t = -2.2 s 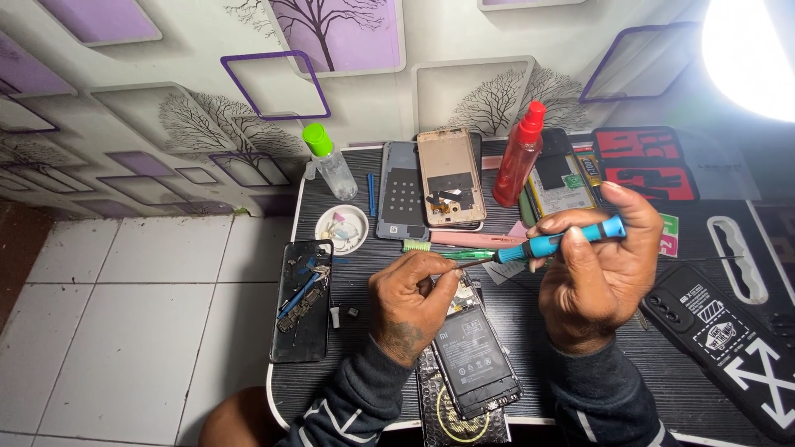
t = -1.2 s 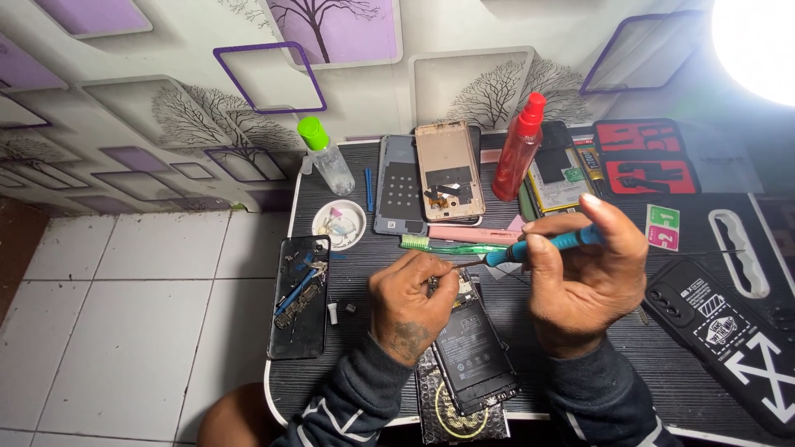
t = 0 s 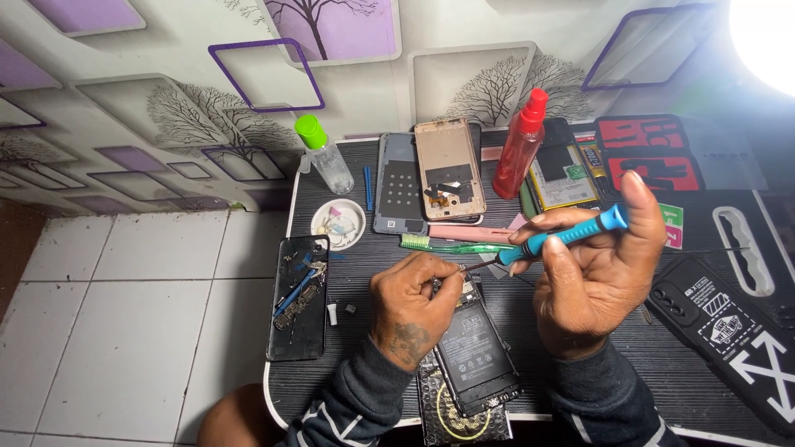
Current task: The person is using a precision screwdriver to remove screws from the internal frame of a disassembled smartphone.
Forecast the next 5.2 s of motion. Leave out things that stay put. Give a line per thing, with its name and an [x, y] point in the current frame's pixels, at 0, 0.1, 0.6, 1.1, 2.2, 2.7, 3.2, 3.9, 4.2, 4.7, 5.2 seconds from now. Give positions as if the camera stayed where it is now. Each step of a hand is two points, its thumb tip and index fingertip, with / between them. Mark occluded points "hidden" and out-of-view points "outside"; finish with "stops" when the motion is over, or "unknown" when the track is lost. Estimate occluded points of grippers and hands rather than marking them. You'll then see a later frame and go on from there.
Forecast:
blue precision screwdriver: [542, 243] [541, 244] [535, 247] [534, 248] [530, 247] [530, 248] [526, 244] [531, 243] [530, 244] [519, 248] [527, 247]
right hand: [555, 240]/[632, 181] [553, 241]/[629, 181] [542, 242]/[608, 193] [540, 245]/[607, 197] [532, 236]/[602, 193] [535, 235]/[602, 193] [530, 231]/[591, 186] [538, 228]/[597, 185] [536, 229]/[596, 187] [519, 235]/[575, 200] [531, 232]/[591, 193]

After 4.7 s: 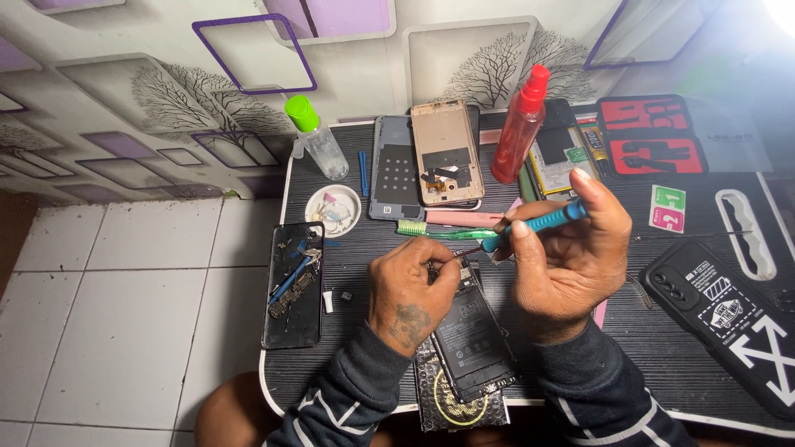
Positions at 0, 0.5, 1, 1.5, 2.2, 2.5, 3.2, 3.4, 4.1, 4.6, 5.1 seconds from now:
blue precision screwdriver: [518, 231] [526, 230] [538, 229] [536, 231] [527, 236] [512, 240] [512, 240] [514, 240] [536, 229] [510, 230] [499, 233]
left hand: [451, 260]/[449, 269] [454, 259]/[450, 266] [468, 270]/[455, 261] [462, 259]/[458, 267] [457, 258]/[453, 267] [449, 256]/[449, 269] [450, 258]/[448, 268] [451, 257]/[449, 266] [440, 266]/[433, 249] [459, 278]/[448, 250] [460, 280]/[454, 249]
right hand: [518, 217]/[577, 180] [531, 215]/[594, 172] [552, 218]/[623, 171] [546, 220]/[621, 173] [535, 225]/[600, 186] [502, 234]/[570, 193] [508, 232]/[572, 196] [512, 234]/[575, 195] [539, 215]/[605, 172] [505, 219]/[556, 172] [502, 223]/[540, 181]

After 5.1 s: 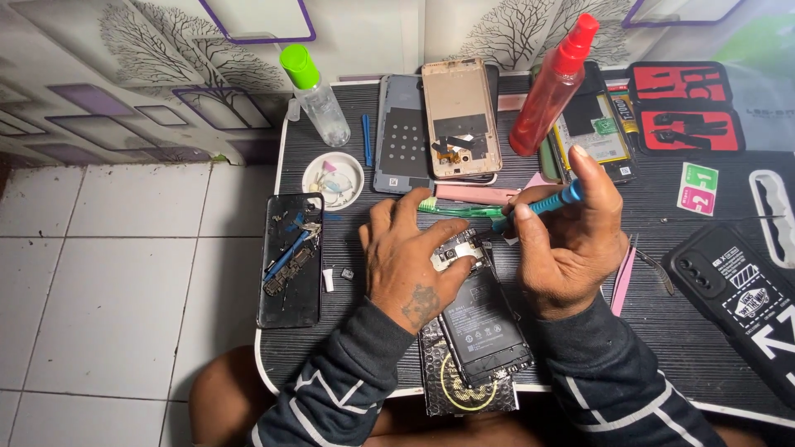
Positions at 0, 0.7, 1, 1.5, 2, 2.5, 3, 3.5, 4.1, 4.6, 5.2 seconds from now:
blue precision screwdriver: [524, 214] [517, 214] [516, 214] [513, 214] [511, 213] [510, 213] [505, 215] [497, 220] stops
right hand: [526, 202]/[578, 155] [519, 208]/[565, 166] [518, 207]/[562, 166] [515, 205]/[555, 163] [513, 204]/[549, 165] [512, 202]/[546, 164] [508, 199]/[538, 165] [504, 216]/[521, 179] [514, 209]/[512, 174] [508, 203]/[511, 164] [497, 198]/[511, 162]

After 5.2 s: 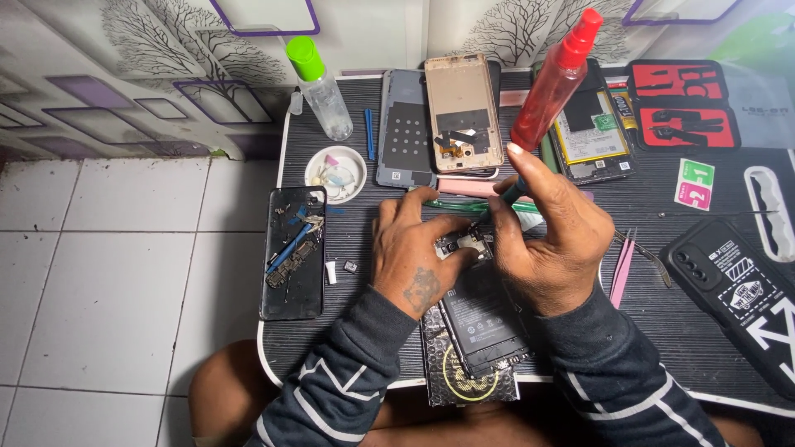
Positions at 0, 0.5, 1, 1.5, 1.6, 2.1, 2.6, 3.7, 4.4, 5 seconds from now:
blue precision screwdriver: [498, 206] [495, 206] [494, 206] [497, 206] [498, 207] [499, 206] [541, 194] [547, 185] [555, 191] [547, 196]
left hand: [472, 250]/[470, 223] [472, 249]/[470, 222] [473, 250]/[470, 223] [479, 248]/[469, 223] [474, 250]/[469, 224] [473, 249]/[469, 225] [471, 253]/[460, 226] [463, 225]/[464, 230] [445, 214]/[455, 222] [442, 211]/[454, 222]
right hand: [501, 189]/[517, 152] [513, 203]/[514, 161] [512, 196]/[513, 160] [516, 194]/[520, 160] [511, 192]/[517, 156] [498, 192]/[517, 159] [546, 178]/[599, 126] [567, 163]/[618, 109] [583, 181]/[659, 116] [575, 188]/[647, 127]

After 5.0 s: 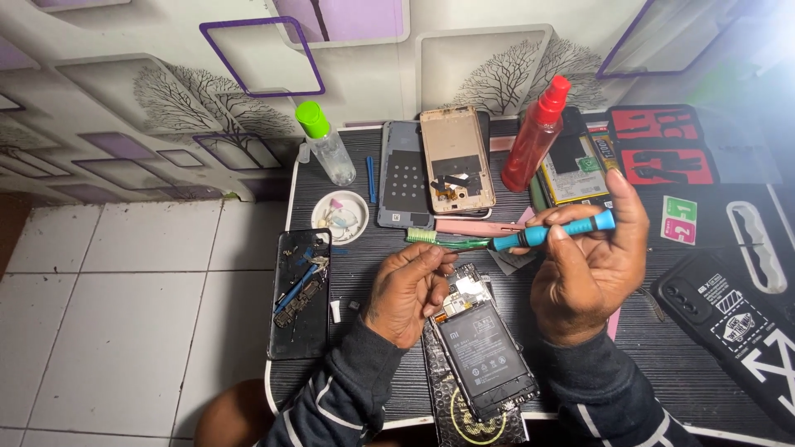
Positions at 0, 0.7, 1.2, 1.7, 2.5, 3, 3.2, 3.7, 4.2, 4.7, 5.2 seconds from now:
blue precision screwdriver: [532, 237] [527, 237] [525, 238] [530, 237] [527, 241] [525, 241] [526, 240] [534, 237] [555, 255] [534, 260] [528, 261]
left hand: [438, 250]/[450, 260] [436, 250]/[443, 259] [436, 249]/[442, 258] [434, 246]/[444, 258] [436, 251]/[440, 263] [438, 251]/[440, 263] [437, 250]/[440, 263] [425, 241]/[448, 257] [469, 289]/[459, 261] [459, 264]/[469, 260] [456, 267]/[471, 263]
right hand: [556, 230]/[616, 175] [550, 233]/[607, 180] [546, 232]/[602, 185] [552, 233]/[614, 183] [549, 232]/[606, 184] [539, 229]/[600, 193] [541, 228]/[592, 198] [554, 223]/[608, 188] [577, 255]/[643, 207] [548, 254]/[597, 211] [541, 257]/[585, 215]

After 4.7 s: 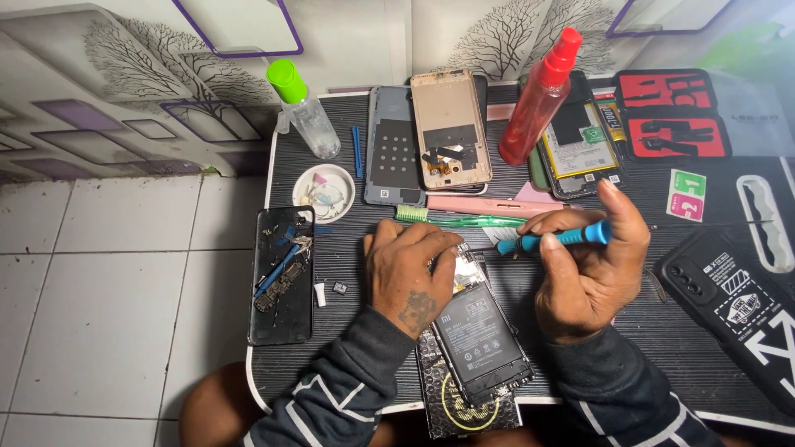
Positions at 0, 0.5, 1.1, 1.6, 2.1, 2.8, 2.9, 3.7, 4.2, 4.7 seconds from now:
left hand: [452, 246]/[462, 242] [449, 249]/[465, 245] [458, 256]/[457, 244] [459, 245]/[458, 248] [460, 246]/[458, 249] [453, 271]/[455, 245] [451, 272]/[457, 248] [457, 252]/[458, 248] [455, 250]/[458, 248] [464, 255]/[463, 243]

